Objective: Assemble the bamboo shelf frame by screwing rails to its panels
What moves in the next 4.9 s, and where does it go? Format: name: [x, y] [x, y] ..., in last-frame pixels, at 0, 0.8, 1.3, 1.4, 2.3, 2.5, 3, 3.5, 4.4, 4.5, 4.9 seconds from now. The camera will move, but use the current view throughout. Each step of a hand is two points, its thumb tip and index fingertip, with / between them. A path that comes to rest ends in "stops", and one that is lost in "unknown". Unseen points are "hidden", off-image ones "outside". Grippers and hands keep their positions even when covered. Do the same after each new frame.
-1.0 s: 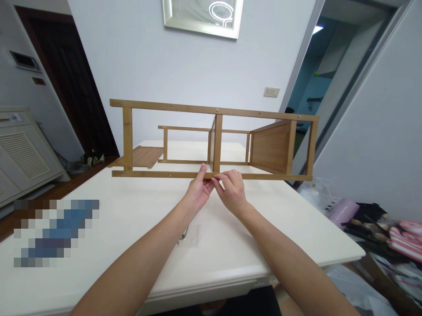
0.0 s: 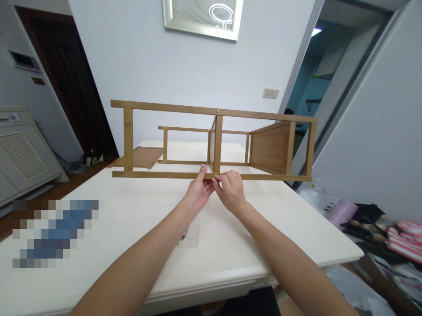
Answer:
right hand: [214, 179]/[215, 181] [217, 181]/[213, 172] [212, 179]/[217, 182] [211, 180]/[217, 180] [214, 179]/[217, 180] [212, 180]/[217, 180] [215, 179]/[216, 179] [216, 179]/[214, 176] [214, 179]/[216, 179] [215, 179]/[215, 178] [214, 179]/[217, 182]

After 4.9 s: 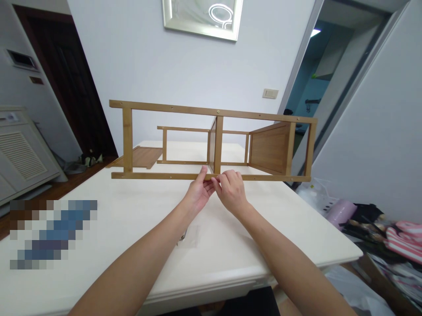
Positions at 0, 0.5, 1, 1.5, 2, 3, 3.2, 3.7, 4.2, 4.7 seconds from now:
right hand: [214, 179]/[217, 182] [215, 179]/[216, 182] [216, 180]/[216, 181] [216, 180]/[215, 181] [217, 180]/[217, 186] [219, 182]/[217, 186] [219, 182]/[216, 185] [218, 184]/[216, 191] stops

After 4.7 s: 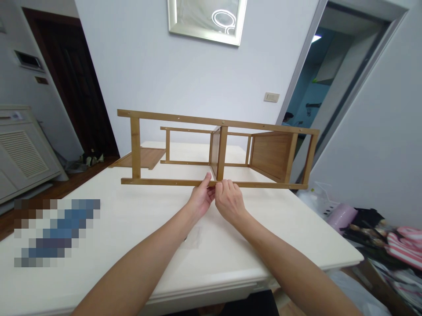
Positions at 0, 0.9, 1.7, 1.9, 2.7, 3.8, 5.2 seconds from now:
bamboo shelf frame: [220, 153] [218, 155] [217, 160] stops
left hand: [210, 171]/[213, 181] [211, 176]/[212, 184] [211, 183]/[212, 187] [211, 182]/[213, 186] [211, 182]/[213, 186] [210, 183]/[211, 187] [208, 188]/[208, 187]
right hand: [221, 186]/[218, 191] [218, 189]/[216, 192] [225, 133]/[223, 136] [227, 134]/[224, 138] [228, 166]/[226, 170] [218, 196]/[217, 199] [221, 191]/[225, 192]

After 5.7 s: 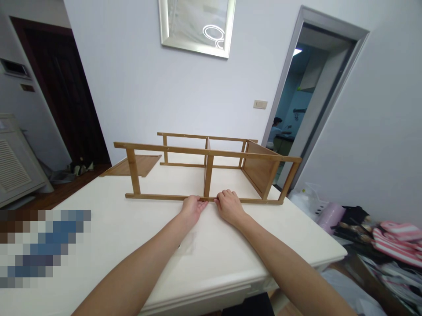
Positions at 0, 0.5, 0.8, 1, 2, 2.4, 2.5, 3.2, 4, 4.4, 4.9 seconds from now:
left hand: [201, 198]/[200, 193] [203, 197]/[206, 195] [205, 197]/[207, 196] [208, 196]/[209, 198] [210, 199]/[207, 198] [209, 199]/[207, 198] [209, 199]/[207, 198] [208, 199]/[206, 198] [212, 183]/[202, 177] [206, 178]/[204, 177] [207, 179]/[206, 179]
right hand: [216, 199]/[219, 200] [218, 197]/[220, 199] [218, 196]/[220, 199] [218, 198]/[220, 200] [278, 186]/[285, 182] [279, 192]/[282, 189] [281, 193]/[283, 190] [284, 197]/[287, 193] [283, 198]/[286, 194] [282, 199]/[283, 196] [290, 210]/[291, 205]

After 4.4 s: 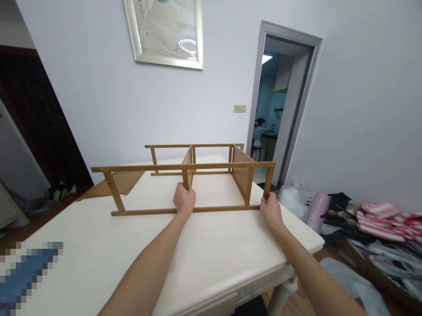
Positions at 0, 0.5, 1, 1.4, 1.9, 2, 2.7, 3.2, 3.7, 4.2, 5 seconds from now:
bamboo shelf frame: [189, 175] [191, 175] [199, 175] [198, 174] [197, 176] [196, 176] [194, 173] [197, 170] [200, 172] [197, 175] [190, 179]
left hand: [188, 187]/[187, 186] [189, 188]/[188, 188] [192, 185]/[191, 185] [187, 183]/[185, 184] [173, 184]/[167, 182] [171, 187]/[164, 184] [197, 215]/[191, 208] [202, 223]/[200, 218] [185, 221]/[187, 223] [160, 209]/[162, 212] unknown
right hand: [263, 198]/[265, 194] [271, 207]/[272, 202] [275, 224]/[277, 219] [258, 236]/[261, 232] [220, 250]/[222, 252] [216, 247]/[217, 251] [209, 217]/[213, 218] [250, 183]/[255, 178] [254, 191]/[254, 189] [247, 204]/[248, 206] [209, 235]/[211, 235]

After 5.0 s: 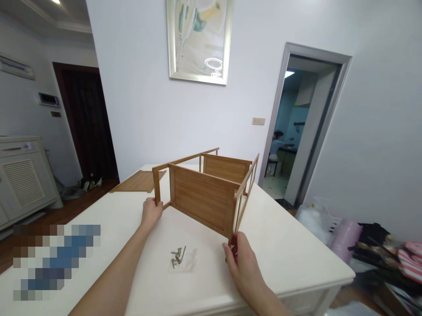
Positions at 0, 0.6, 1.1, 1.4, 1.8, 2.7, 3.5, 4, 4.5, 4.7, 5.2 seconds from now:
bamboo shelf frame: [212, 186] [208, 181] [207, 180] [206, 180] [205, 181] [214, 186] [217, 188] [218, 189] stops
right hand: [228, 243]/[230, 244] [205, 229]/[207, 228] [229, 196]/[230, 196] [240, 186]/[247, 182] [237, 191]/[237, 188] [224, 211]/[225, 211] [229, 208]/[228, 206] [225, 213]/[221, 210] stops

